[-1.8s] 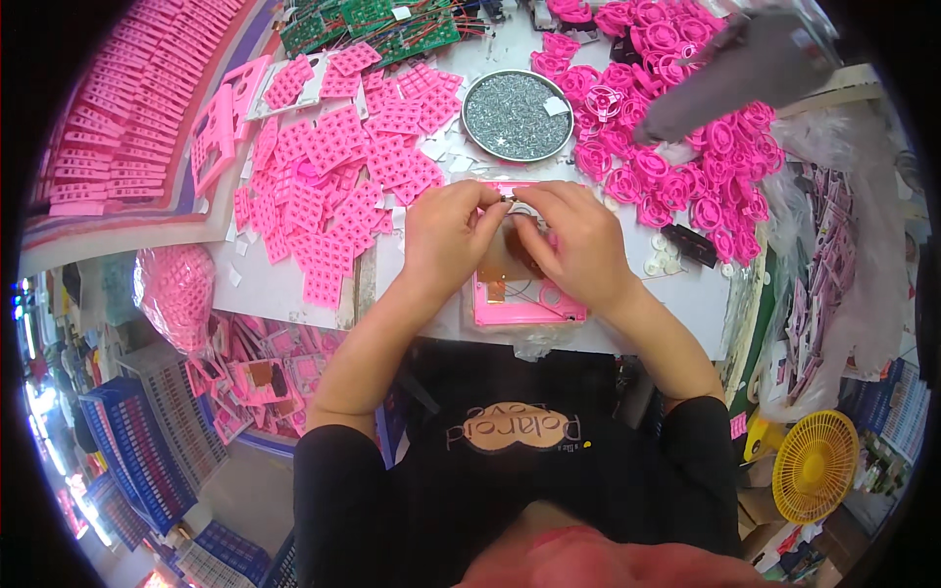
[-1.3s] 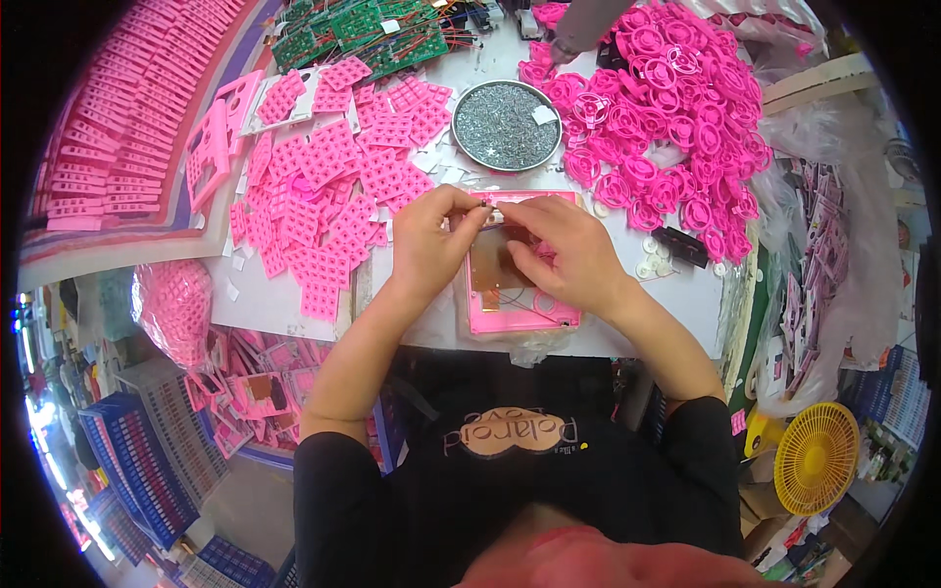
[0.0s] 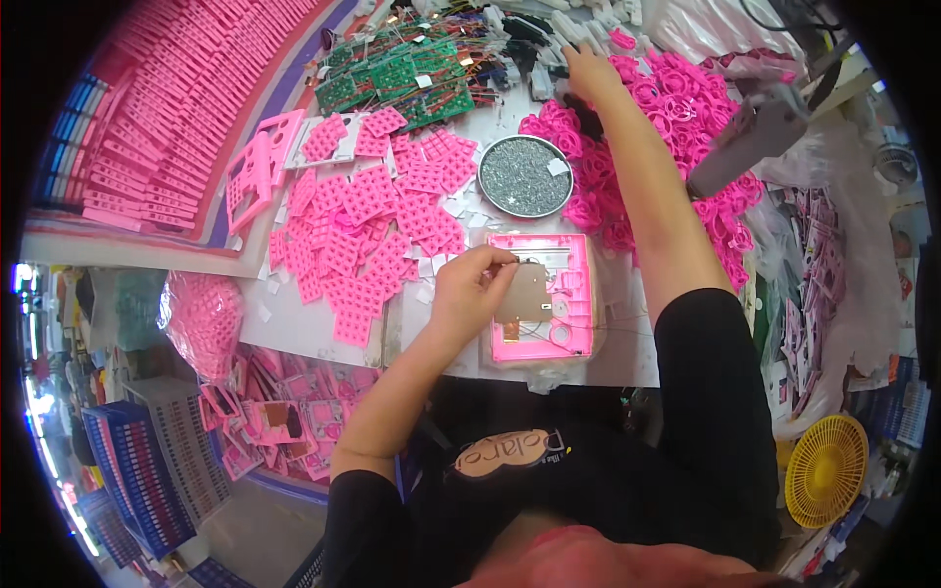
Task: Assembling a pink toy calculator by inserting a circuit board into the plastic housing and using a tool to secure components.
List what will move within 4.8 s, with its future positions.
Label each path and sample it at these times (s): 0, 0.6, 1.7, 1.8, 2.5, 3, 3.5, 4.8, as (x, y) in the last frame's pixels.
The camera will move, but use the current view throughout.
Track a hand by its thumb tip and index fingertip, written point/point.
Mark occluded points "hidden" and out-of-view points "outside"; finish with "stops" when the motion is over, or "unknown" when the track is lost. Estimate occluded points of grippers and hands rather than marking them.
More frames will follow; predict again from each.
black and gray motor module: hidden (556, 36) (526, 307) (524, 308) (519, 307) (517, 309) (538, 307) (539, 309)
gray electric screwdriver: (750, 140) (750, 140) (750, 140) (750, 140) (750, 140) (750, 140) (663, 85) (619, 220)
left hand: (510, 267)/(511, 259) (499, 261)/(498, 253) (504, 294)/(513, 282) (503, 295)/(514, 283) (513, 283)/(507, 282) (519, 285)/(513, 286) (521, 189)/(513, 182) (520, 322)/(513, 286)
right hand: (572, 72)/(564, 50) (556, 58)/(563, 30) (552, 315)/(533, 279) (551, 314)/(530, 281) (551, 314)/(530, 281) (551, 311)/(535, 285) (676, 108)/(687, 65) (557, 266)/(574, 229)

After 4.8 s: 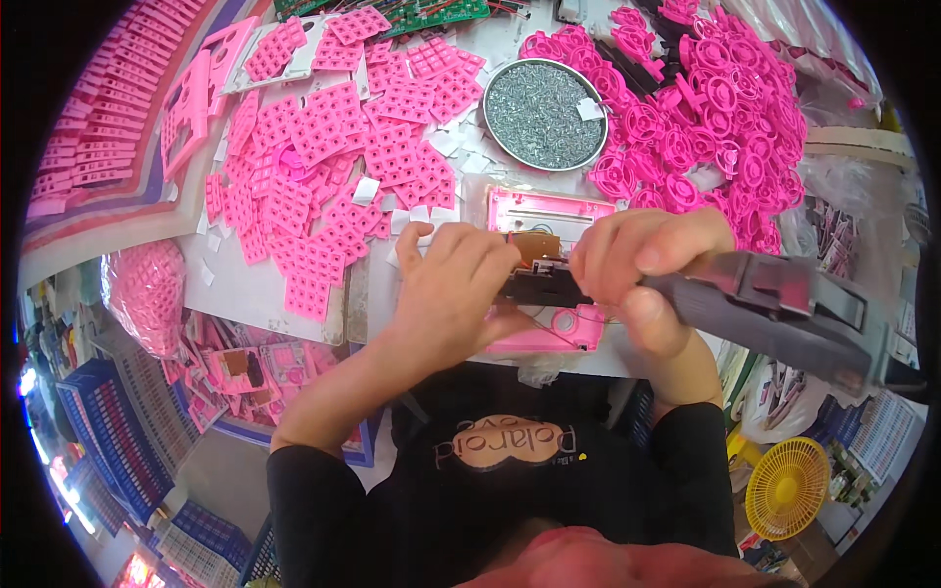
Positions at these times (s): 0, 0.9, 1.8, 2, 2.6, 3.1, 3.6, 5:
pink plastic housing with wiring: (547, 268) (547, 268) (547, 268) (547, 268) (547, 268) (547, 268) (547, 268) (277, 440)
black and gray motor module: (541, 282) (532, 288) (555, 221) (557, 221) (555, 216) (578, 229) (578, 229) hidden
gray electric screwdriver: (757, 309) (695, 362) (845, 80) (845, 80) (845, 80) (782, 120) (816, 298) (796, 110)
left hand: (521, 304)/(518, 262) (518, 305)/(519, 275) (521, 287)/(521, 221) (523, 287)/(525, 219) (531, 121)/(525, 107) (549, 154)/(535, 151) (567, 267)/(568, 256) (255, 447)/(228, 400)
right hand: (622, 312)/(654, 252) (555, 344)/(554, 292) (587, 199)/(601, 190) (584, 248)/(589, 212) (575, 227)/(585, 202) (670, 153)/(641, 67) (663, 300)/(694, 168) (644, 183)/(652, 160)

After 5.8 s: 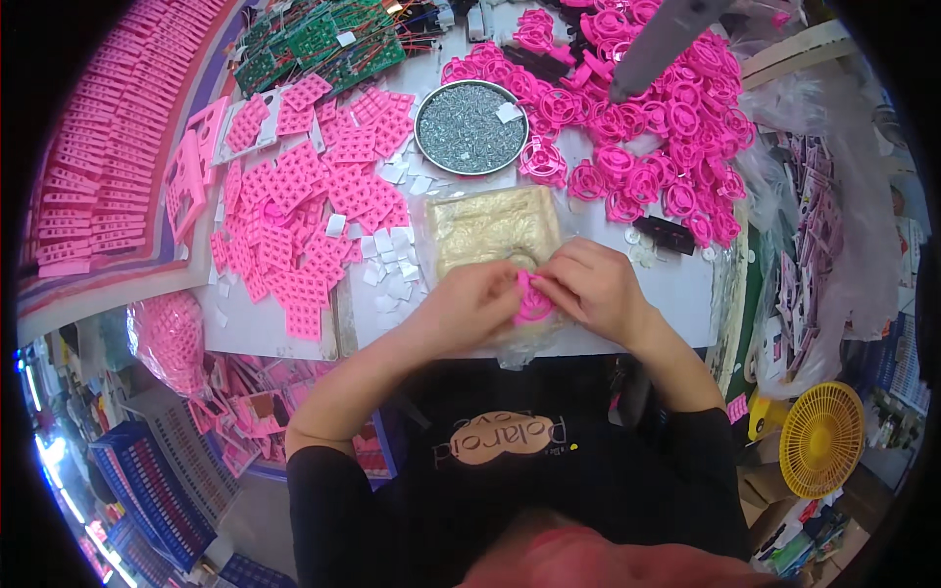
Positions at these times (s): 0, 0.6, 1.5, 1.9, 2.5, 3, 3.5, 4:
pink round knob: (532, 297) (521, 271) stops
pink plastic housing: hidden hidden (122, 234) (274, 194) (446, 192) (477, 186) (467, 225) (461, 242)
cartoon printed faceplate: hidden hidden hidden (821, 271) (475, 280) (431, 270) (438, 268) (458, 275)
left hand: (520, 298)/(518, 277) (478, 332)/(494, 295) (171, 237)/(172, 198) (261, 258)/(196, 217) (473, 301)/(439, 256) (426, 275)/(317, 221) (435, 270)/(348, 199) (425, 253)/(355, 192)
right hand: (541, 285)/(546, 269) (535, 255)/(538, 245) (716, 202)/(729, 182) (838, 275)/(851, 255) (565, 281)/(564, 174) (485, 245)/(490, 182) (478, 294)/(481, 217) (501, 296)/(472, 216)

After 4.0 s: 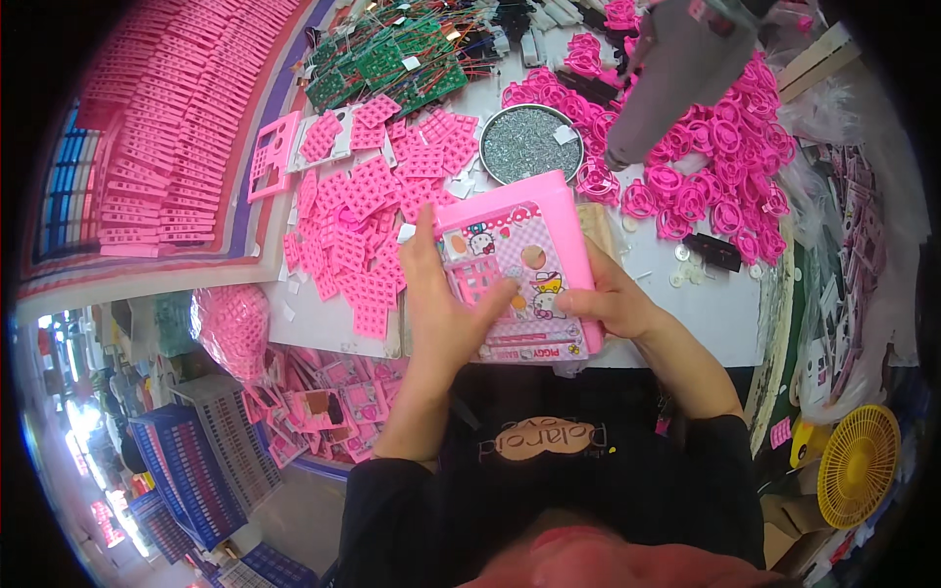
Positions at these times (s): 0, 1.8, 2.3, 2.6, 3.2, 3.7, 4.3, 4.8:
pink plastic housing: (518, 253) (560, 273) (554, 274) stops
left hand: (485, 263)/(423, 205) (489, 312)/(498, 293) (506, 341)/(524, 308) (548, 338)/(560, 296) (545, 276)/(544, 257) (566, 295)/(560, 272) (552, 316)/(558, 284) (548, 312)/(557, 281)
right hand: (553, 303)/(528, 230) (607, 274)/(601, 244) (611, 311)/(599, 267) (609, 295)/(605, 255) (622, 225)/(625, 218) (585, 261)/(588, 249) (584, 279)/(587, 266) (577, 277)/(582, 265)

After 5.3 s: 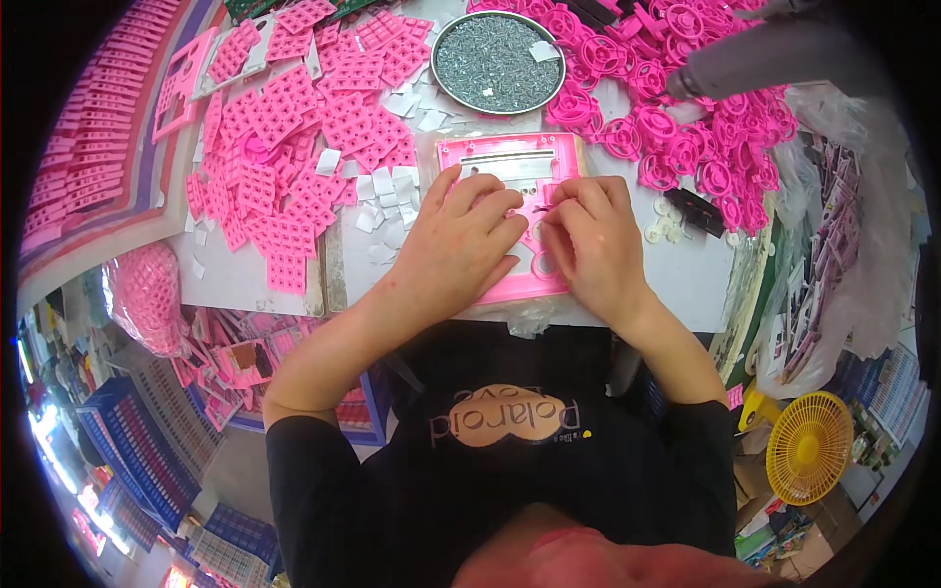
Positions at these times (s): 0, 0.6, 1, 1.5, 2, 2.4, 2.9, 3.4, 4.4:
gray electric screwdriver: (779, 56) (737, 24) (703, 3) (779, 308) (751, 317) (697, 261) (706, 232) (772, 306) (656, 295)
left hand: (506, 260)/(520, 226) (501, 85)/(493, 75) (502, 65)/(484, 67) (544, 267)/(553, 261) (541, 266)/(541, 241) (534, 269)/(538, 246) (529, 274)/(540, 246) (538, 259)/(541, 249) (540, 271)/(535, 245)
right hand: (551, 225)/(557, 214) (594, 187)/(612, 154) outside (707, 334)/(705, 224) (631, 321)/(642, 247) (568, 248)/(587, 218) (580, 236)/(583, 189) (654, 313)/(656, 237) (541, 262)/(555, 243)

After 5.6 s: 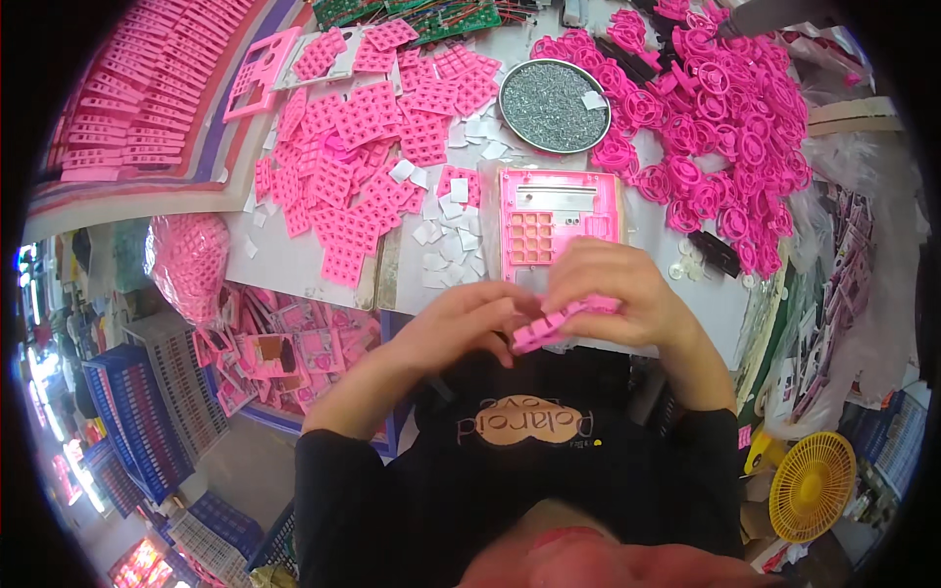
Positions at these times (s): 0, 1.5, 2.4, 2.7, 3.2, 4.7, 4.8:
pink button keypad: (562, 322) (532, 242) stops
green and brown circuit board with wires: hidden (369, 4) outside outside outside (480, 206) (477, 199)
left hand: (500, 297)/(525, 289) (394, 0)/(371, 11) outside outside outside (457, 236)/(493, 193) (456, 231)/(485, 198)
right hand: (565, 325)/(551, 301) (535, 333)/(522, 254) (532, 321)/(519, 250) (539, 321)/(526, 253) (532, 243)/(522, 209) (570, 208)/(527, 191) (569, 209)/(532, 198)

